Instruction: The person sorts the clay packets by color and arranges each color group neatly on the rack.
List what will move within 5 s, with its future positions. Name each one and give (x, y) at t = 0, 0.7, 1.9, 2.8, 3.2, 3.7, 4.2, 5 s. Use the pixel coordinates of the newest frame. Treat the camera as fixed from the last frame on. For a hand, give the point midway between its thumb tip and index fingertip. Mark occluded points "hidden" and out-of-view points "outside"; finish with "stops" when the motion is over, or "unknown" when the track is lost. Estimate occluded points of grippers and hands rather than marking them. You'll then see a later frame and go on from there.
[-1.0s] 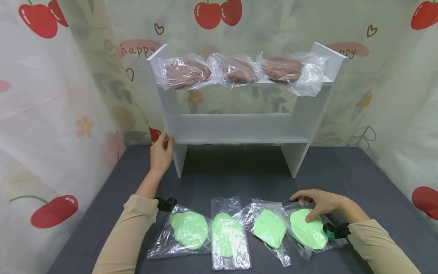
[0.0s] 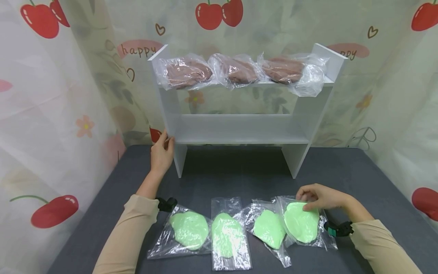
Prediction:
green clay packet: (302, 222) (286, 198) (263, 177) (240, 152) (228, 143) (214, 130) (206, 128) (195, 127)
right hand: (297, 203) (293, 183) (276, 166) (257, 146) (245, 139) (231, 129) (221, 128) (209, 129)

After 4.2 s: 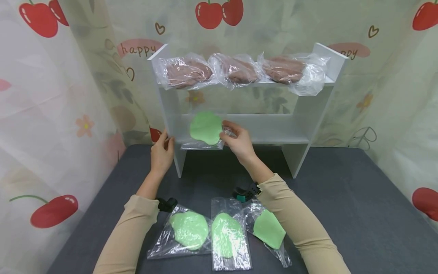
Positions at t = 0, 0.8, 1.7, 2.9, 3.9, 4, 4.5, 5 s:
green clay packet: (206, 128) (195, 126) stops
right hand: (221, 128) (209, 128) (219, 132) (252, 184) (267, 205) stops

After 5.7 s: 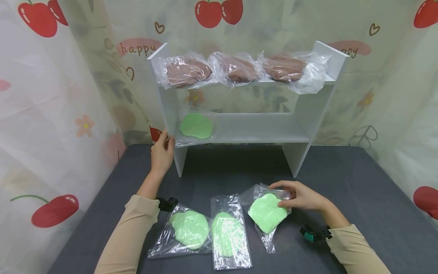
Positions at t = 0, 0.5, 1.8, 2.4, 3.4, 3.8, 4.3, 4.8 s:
green clay packet: (267, 212) (266, 201) (260, 176) (256, 161) (247, 136) (245, 130) (239, 128) (232, 127)
right hand: (272, 194) (274, 185) (272, 163) (272, 150) (264, 131) (261, 127) (254, 124) (247, 123)

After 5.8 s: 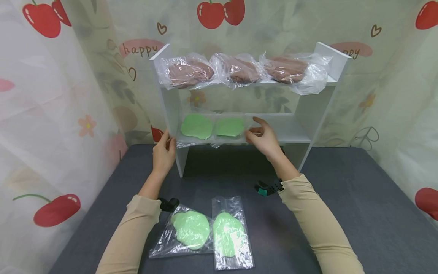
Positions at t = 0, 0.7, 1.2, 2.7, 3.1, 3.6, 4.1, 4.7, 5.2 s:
green clay packet: (230, 234) (230, 234) (230, 234) (230, 234) (228, 235) (227, 235) (226, 235) (226, 227) (227, 218)
right hand: (248, 124) (252, 140) (246, 162) (237, 209) (232, 211) (230, 214) (229, 214) (231, 210) (234, 203)

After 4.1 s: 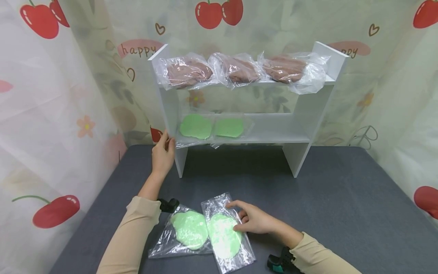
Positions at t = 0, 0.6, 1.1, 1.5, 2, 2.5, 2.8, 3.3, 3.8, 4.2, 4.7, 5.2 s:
green clay packet: (225, 235) (225, 227) (226, 218) (230, 207) (234, 197) (239, 185) (243, 178) (256, 160) (264, 146) (264, 141) (261, 135) (259, 130)
right hand: (228, 214) (231, 210) (234, 203) (238, 194) (244, 186) (250, 174) (255, 168) (268, 152) (276, 140) (276, 134) (272, 127) (271, 122)

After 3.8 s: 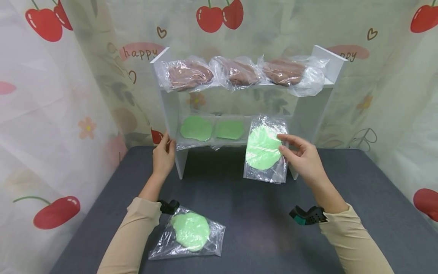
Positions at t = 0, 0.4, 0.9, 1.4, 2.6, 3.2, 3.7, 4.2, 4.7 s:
green clay packet: (264, 148) (264, 143) (261, 136) (259, 132) stops
right hand: (276, 142) (276, 136) (272, 129) (271, 124) (262, 128) (265, 129) (254, 149) (234, 181) (217, 206)

